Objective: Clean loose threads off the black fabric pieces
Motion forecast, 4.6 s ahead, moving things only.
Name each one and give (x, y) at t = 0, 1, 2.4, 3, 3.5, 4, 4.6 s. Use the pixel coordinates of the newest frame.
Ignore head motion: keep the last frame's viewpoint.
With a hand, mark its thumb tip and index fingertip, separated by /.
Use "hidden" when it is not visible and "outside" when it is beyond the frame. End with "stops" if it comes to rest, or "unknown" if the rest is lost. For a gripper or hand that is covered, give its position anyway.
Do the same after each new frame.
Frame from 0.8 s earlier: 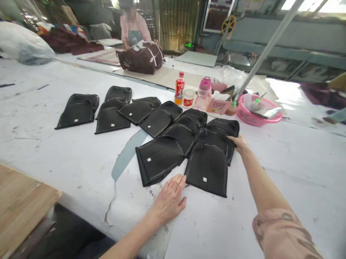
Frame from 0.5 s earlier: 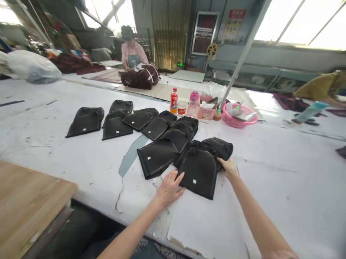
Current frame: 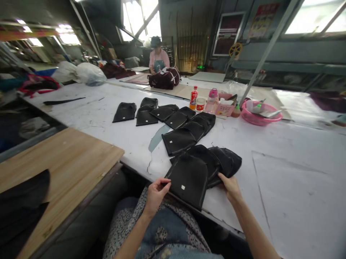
black fabric piece with white sticker: (187, 180) (146, 221) (127, 221) (131, 210) (127, 213) (122, 217) (122, 223)
black fabric piece with white sticker: (203, 157) (186, 169) stops
black fabric piece: (233, 161) (228, 156) stops
left hand: (170, 182)/(171, 182) (119, 223)/(119, 211) (114, 225)/(117, 223) (112, 222)/(114, 224) (97, 216)/(95, 209) (98, 218)/(104, 215) (87, 227)/(98, 228)
right hand: (217, 170)/(219, 168) (158, 195)/(162, 196) (131, 212)/(140, 211) (138, 203)/(143, 196) unknown

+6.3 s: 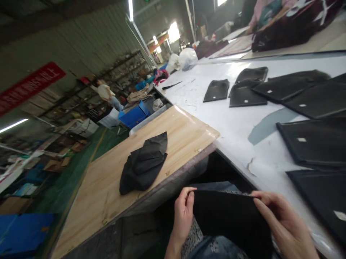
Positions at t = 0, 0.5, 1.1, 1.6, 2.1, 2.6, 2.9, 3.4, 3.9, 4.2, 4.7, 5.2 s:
black fabric piece with white sticker: (227, 218) (242, 221) (239, 221) (235, 232) (242, 240) (248, 245) (248, 247) (246, 244) (246, 243) (245, 240) (233, 220) (224, 213)
left hand: (191, 191)/(196, 189) (239, 212)/(237, 208) (235, 198)/(234, 210) (239, 206)/(232, 212) (240, 213)/(237, 217) (246, 219)/(242, 224) (246, 219)/(241, 224) (244, 216)/(242, 225) (250, 223)/(244, 225) (250, 224)/(244, 225) (221, 198)/(213, 206) (206, 191)/(199, 201)
right hand: (254, 199)/(259, 205) (246, 206)/(251, 207) (241, 210)/(247, 216) (239, 219)/(241, 222) (248, 217)/(248, 216) (250, 220)/(254, 214) (251, 222)/(254, 213) (252, 237)/(255, 228) (254, 222)/(259, 229) (253, 223)/(258, 228) (249, 214)/(256, 224) (249, 210)/(254, 221)

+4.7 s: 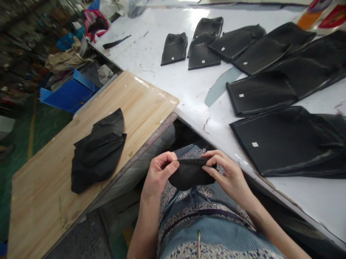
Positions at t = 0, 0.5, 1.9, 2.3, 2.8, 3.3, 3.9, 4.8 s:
black fabric piece with white sticker: (191, 174) (185, 171) (184, 172) (185, 173) (185, 173) (186, 174) (188, 174) (191, 173)
left hand: (180, 161)/(175, 169) (168, 159)/(163, 169) (175, 161)/(171, 167) (176, 164)/(172, 169) (177, 165)/(172, 170) (179, 166)/(175, 172) (182, 167)/(177, 172) (190, 160)/(187, 168)
right hand: (204, 165)/(208, 170) (204, 161)/(208, 168) (196, 162)/(198, 161) (198, 159)/(200, 164) (196, 164)/(198, 160) (197, 165)/(202, 171) (197, 160)/(203, 167) (192, 174)/(199, 173)

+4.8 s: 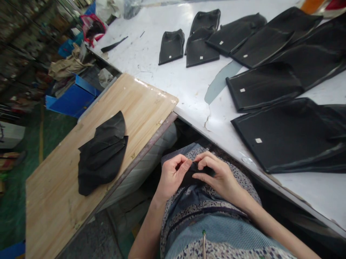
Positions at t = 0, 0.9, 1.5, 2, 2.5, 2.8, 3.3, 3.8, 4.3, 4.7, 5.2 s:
black fabric piece with white sticker: (192, 173) (197, 156) (202, 168) (205, 171) (209, 174) (206, 171) (204, 172) (203, 173) (198, 169) (195, 174) (190, 175)
left hand: (191, 160)/(189, 168) (194, 157)/(192, 162) (201, 167)/(200, 173) (204, 166)/(201, 172) (203, 166)/(201, 173) (203, 164)/(202, 171) (209, 177)/(204, 175) (203, 174)/(204, 174) (203, 174)/(194, 181) (189, 171)/(186, 181) (184, 165)/(182, 175)
right hand: (194, 174)/(201, 172) (198, 163)/(205, 162) (207, 166)/(207, 162) (206, 165)/(209, 162) (209, 176)/(209, 170) (208, 166)/(210, 169) (208, 166)/(212, 170) (208, 164)/(212, 167) (201, 168)/(206, 172) (203, 170)/(212, 172) (197, 167)/(207, 171)

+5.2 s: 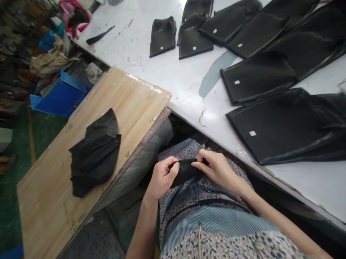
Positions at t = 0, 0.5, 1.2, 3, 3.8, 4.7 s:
black fabric piece with white sticker: (185, 171) (185, 170) (184, 171) (90, 145) stops
black fabric piece with white sticker: (274, 127) (274, 127) (274, 127) (240, 137) (178, 153) (175, 163)
black fabric piece with white sticker: (325, 120) (325, 120) (325, 120) (325, 120) (266, 135) (272, 136)
left hand: (179, 162)/(178, 171) (178, 163)/(175, 173) (159, 159)/(160, 168) (212, 153)/(212, 145) (159, 152)/(162, 154) (158, 164)/(157, 162)
right hand: (193, 163)/(202, 166) (189, 161)/(199, 163) (204, 146)/(208, 154) (224, 160)/(218, 161) (276, 128)/(282, 120) (206, 157)/(207, 158)

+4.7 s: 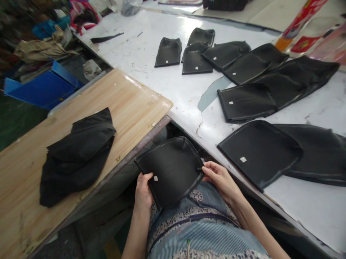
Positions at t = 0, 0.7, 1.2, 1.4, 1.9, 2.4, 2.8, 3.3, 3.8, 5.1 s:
black fabric piece with white sticker: (171, 171) (176, 176) (177, 176) (178, 176) (190, 159) (191, 159) (193, 158) (190, 162) (184, 187) (184, 176)
left hand: (151, 172)/(150, 170) (157, 174)/(159, 172) (159, 173)/(160, 168) (160, 172)/(161, 167) (161, 171)/(166, 175) unknown
right hand: (201, 167)/(201, 168) (204, 165)/(198, 165) (196, 161)/(191, 165) (198, 159)/(191, 163) (207, 155)/(205, 148) (216, 156)/(216, 154) (214, 158)/(210, 151) (204, 155)/(200, 155) (206, 159)/(196, 169) (203, 153)/(205, 157)

